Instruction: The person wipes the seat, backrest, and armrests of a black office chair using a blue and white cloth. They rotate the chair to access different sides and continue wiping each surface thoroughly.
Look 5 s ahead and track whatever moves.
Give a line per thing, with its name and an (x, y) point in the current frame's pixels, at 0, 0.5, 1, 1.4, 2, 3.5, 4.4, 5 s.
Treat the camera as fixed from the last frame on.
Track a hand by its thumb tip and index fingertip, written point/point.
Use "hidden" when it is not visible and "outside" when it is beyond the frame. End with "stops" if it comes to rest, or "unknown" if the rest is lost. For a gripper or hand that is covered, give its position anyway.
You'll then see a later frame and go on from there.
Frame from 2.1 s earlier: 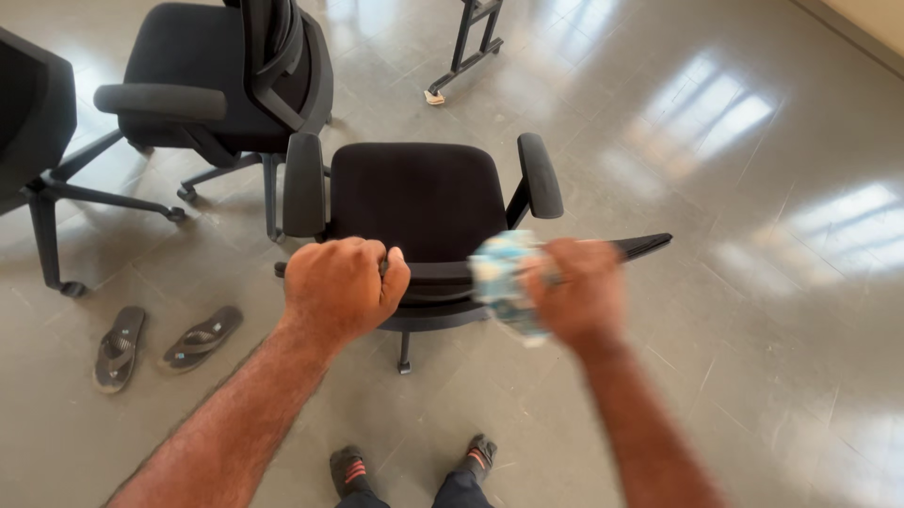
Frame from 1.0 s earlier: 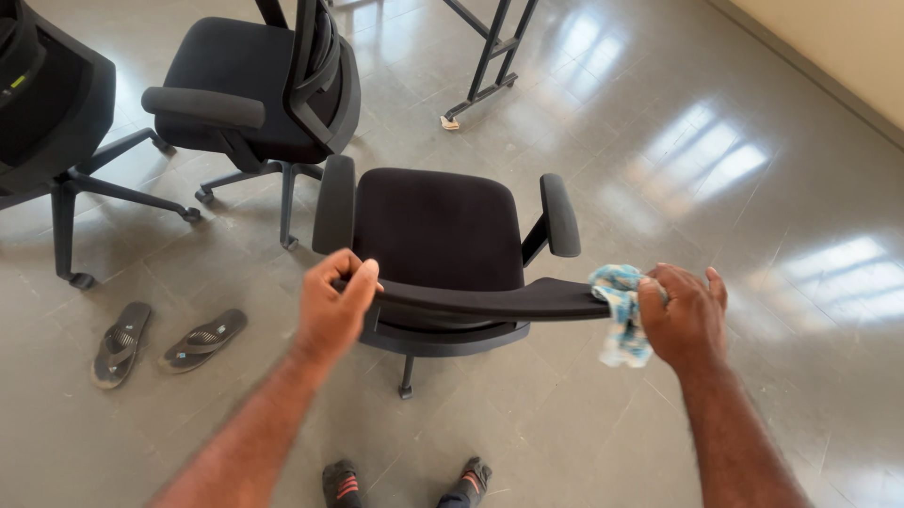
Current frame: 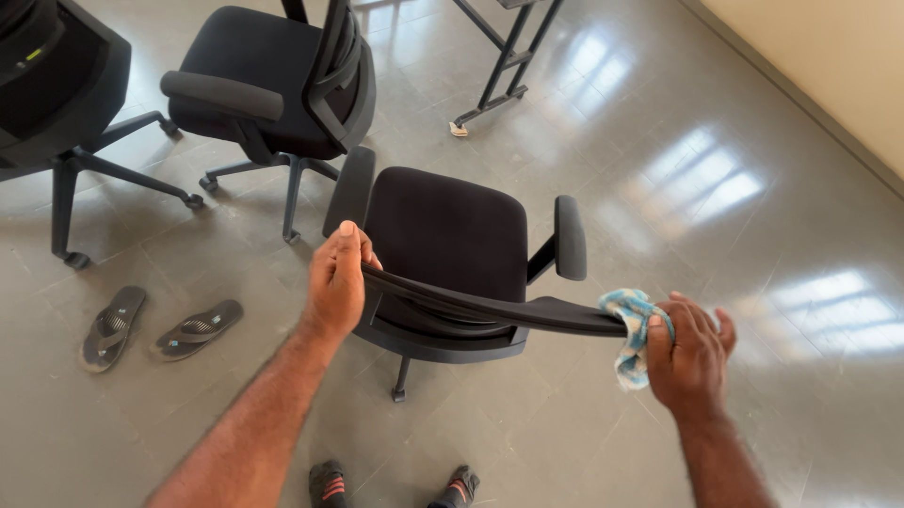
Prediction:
black office chair: (445, 265) (422, 241) (425, 245) (427, 233) (417, 224) (422, 246) (434, 259) (476, 286)
blue and white checked cloth: (631, 332) (382, 261) (536, 307) (492, 295) (328, 231) (318, 278) (254, 294) (477, 280)
left hand: (347, 212)/(363, 254) (324, 202)/(351, 243) (339, 174)/(354, 220) (293, 175)/(298, 183) (338, 210)/(266, 180) (296, 239)/(297, 234) (319, 253)/(301, 218) (450, 273)/(429, 221)
right hand: (658, 317)/(654, 311) (375, 288)/(388, 260) (536, 322)/(546, 277) (506, 291)/(509, 261) (413, 272)/(388, 234) (441, 315)/(395, 277) (430, 330)/(393, 276) (498, 268)/(508, 216)

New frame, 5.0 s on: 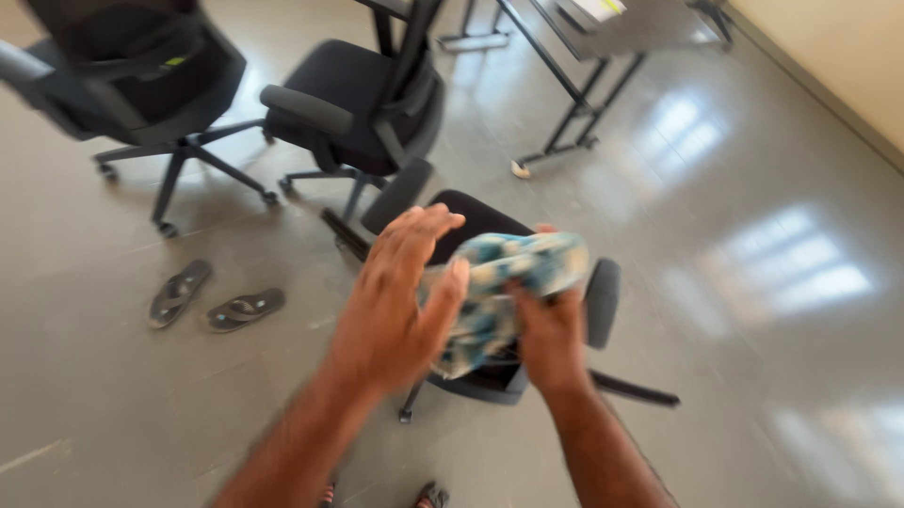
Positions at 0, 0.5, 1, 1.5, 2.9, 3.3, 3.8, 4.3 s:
black office chair: (480, 289) (490, 300) (484, 303) (474, 305) (475, 300) (476, 313) (477, 305) (475, 315)
blue and white checked cloth: (494, 294) (614, 368) (570, 363) (548, 352) (448, 336) (618, 412) (456, 347) (556, 432)
left hand: (457, 271)/(449, 221) (506, 357)/(469, 355) (475, 357)/(461, 346) (445, 353)/(405, 331) (407, 294)/(377, 310) (386, 234)/(390, 267) (361, 267)/(303, 241) (347, 218)/(297, 190)
right hand: (517, 286)/(537, 238) (599, 351)/(629, 365) (593, 363)/(609, 367) (573, 341)/(599, 344) (457, 350)/(470, 318) (636, 414)/(639, 396) (460, 357)/(454, 309) (549, 416)/(525, 382)

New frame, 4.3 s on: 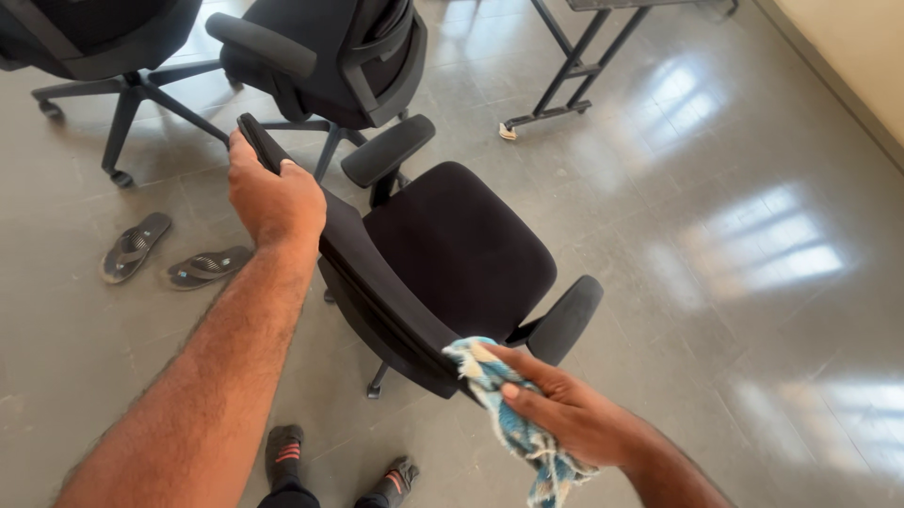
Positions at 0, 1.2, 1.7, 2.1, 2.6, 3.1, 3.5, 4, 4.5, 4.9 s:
black office chair: (431, 275) (411, 252) (399, 249) (409, 261) (419, 259) (426, 272) (428, 265) (439, 280) (452, 294) (455, 294)
blue and white checked cloth: (508, 402) (307, 225) (400, 318) (388, 344) (359, 263) (442, 390) (428, 355) (583, 382) (511, 372) (579, 341)
left hand: (287, 157)/(228, 119) (246, 152)/(210, 123) (246, 150)/(206, 120) (250, 151)/(210, 124) (234, 144)/(193, 115) (273, 120)/(234, 88) (284, 93)/(250, 55) (298, 75)/(266, 61) (298, 207)/(240, 147) (290, 193)/(237, 134)
right hand: (502, 385)/(482, 349) (287, 208)/(289, 168) (381, 303)/(383, 293) (397, 352)/(388, 320) (341, 240)/(345, 214) (455, 391)/(439, 366) (423, 346)/(418, 330) (593, 354)/(613, 327) (514, 386)/(501, 353) (576, 343)/(572, 316)

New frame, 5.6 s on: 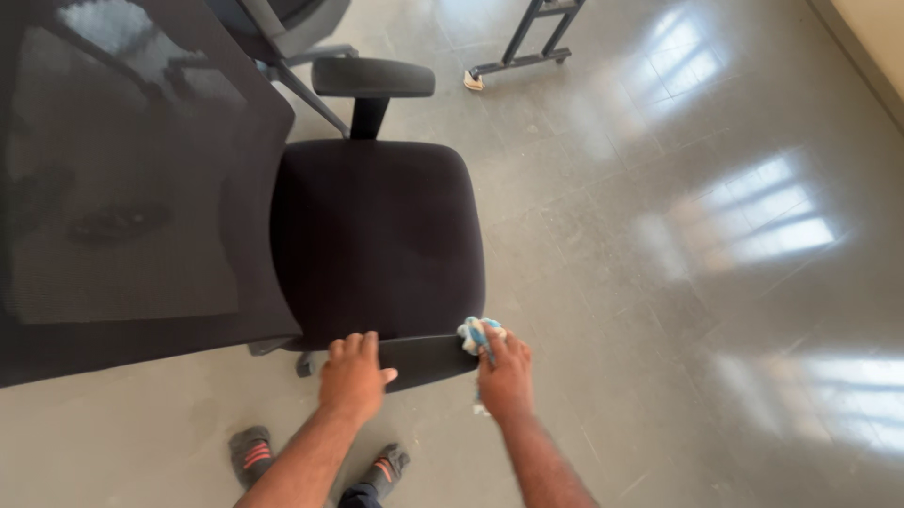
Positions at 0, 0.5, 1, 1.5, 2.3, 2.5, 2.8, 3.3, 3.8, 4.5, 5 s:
black office chair: (325, 240) (322, 241) (318, 241) (314, 239) (264, 233) (292, 184) (243, 175) (201, 129) (204, 75) (195, 94) (155, 104)
blue and white checked cloth: (479, 337) (428, 353) (425, 359) (452, 357) (396, 312) (234, 273) (150, 214) (215, 245) (207, 74) (200, 236) outside
left hand: (403, 363)/(373, 310) (368, 345)/(365, 343) (290, 333)/(366, 341) (350, 339)/(368, 345) (43, 274)/(29, 273) outside outside outside (4, 120)/outside outside outside
right hand: (479, 342)/(479, 310) (414, 381)/(399, 338) (363, 386)/(343, 349) (447, 388)/(427, 356) (404, 270)/(405, 254) (275, 217)/(263, 202) (100, 199)/(126, 141) (201, 197)/(236, 185) outside (174, 194)/(172, 183) outside

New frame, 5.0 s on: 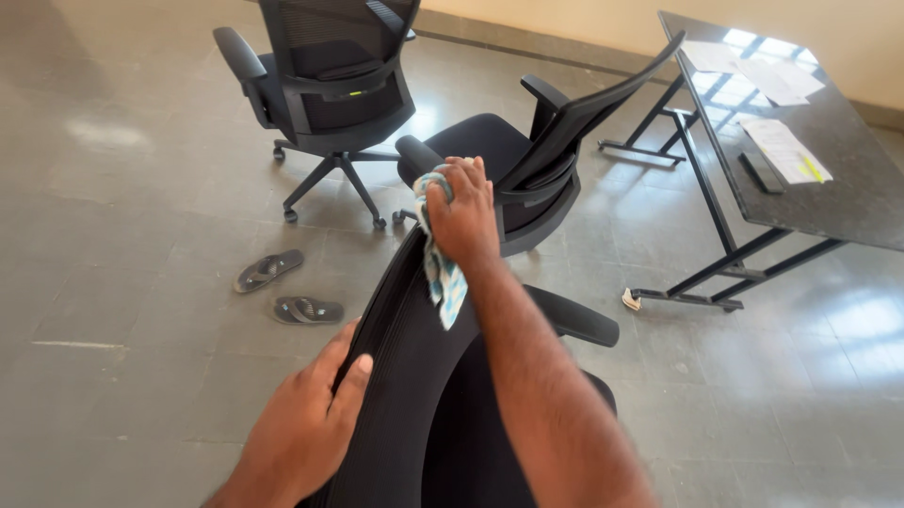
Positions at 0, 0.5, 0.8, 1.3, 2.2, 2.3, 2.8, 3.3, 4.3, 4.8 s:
black office chair: (452, 395) (448, 400) (458, 388) (446, 435) (449, 441) (453, 441) (460, 422) (465, 427) (473, 441) (484, 430)
blue and white checked cloth: (439, 247) (437, 259) (396, 300) (423, 305) (374, 462) (389, 461) (397, 360) (425, 459) (435, 415) (379, 312)
left hand: (367, 356)/(354, 315) (336, 481)/(299, 451) (322, 450)/(302, 442) (328, 464)/(313, 421) (269, 454)/(318, 397) (297, 465)/(326, 400) (354, 345)/(350, 315) (381, 403)/(357, 344) (380, 421)/(359, 365) (364, 435)/(357, 378)
right hand: (426, 174)/(429, 158) (412, 182)/(423, 158) (303, 365)/(302, 326) (382, 215)/(409, 167) (355, 438)/(381, 392) (384, 436)/(397, 416) (356, 352)/(402, 295) (428, 431)/(408, 422) (435, 394)/(433, 385) (372, 313)/(403, 259)

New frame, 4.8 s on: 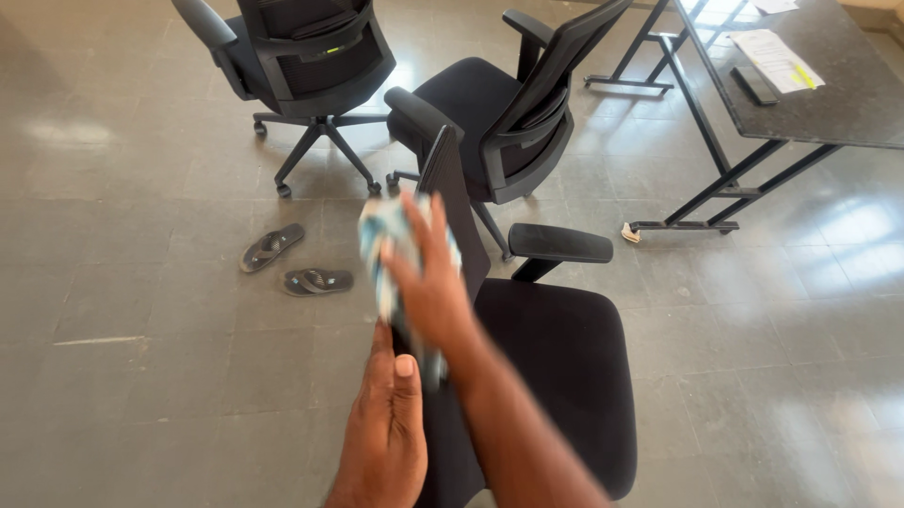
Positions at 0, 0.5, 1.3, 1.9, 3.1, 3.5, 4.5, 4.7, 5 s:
black office chair: (511, 346) (522, 343) (581, 422) (574, 394) (567, 398) (550, 373) (569, 388) (567, 399) (585, 399)
blue and white checked cloth: (395, 254) (403, 214) outside (599, 504) outside (469, 449) outside (759, 506) (727, 451)
left hand: (403, 359)/(385, 315) (425, 371)/(410, 329) (442, 276)/(389, 209) (425, 285)/(431, 280) (418, 236)/(431, 267) (412, 256)/(424, 286) (488, 294)/(437, 233) (471, 276)/(434, 230) (483, 276)/(456, 211)
right hand: (390, 254)/(411, 201) (395, 212)/(430, 154) outside (522, 497)/(542, 432) outside (439, 361)/(464, 362) outside/(737, 487) (828, 504)/(759, 475) (804, 432)/(739, 415)

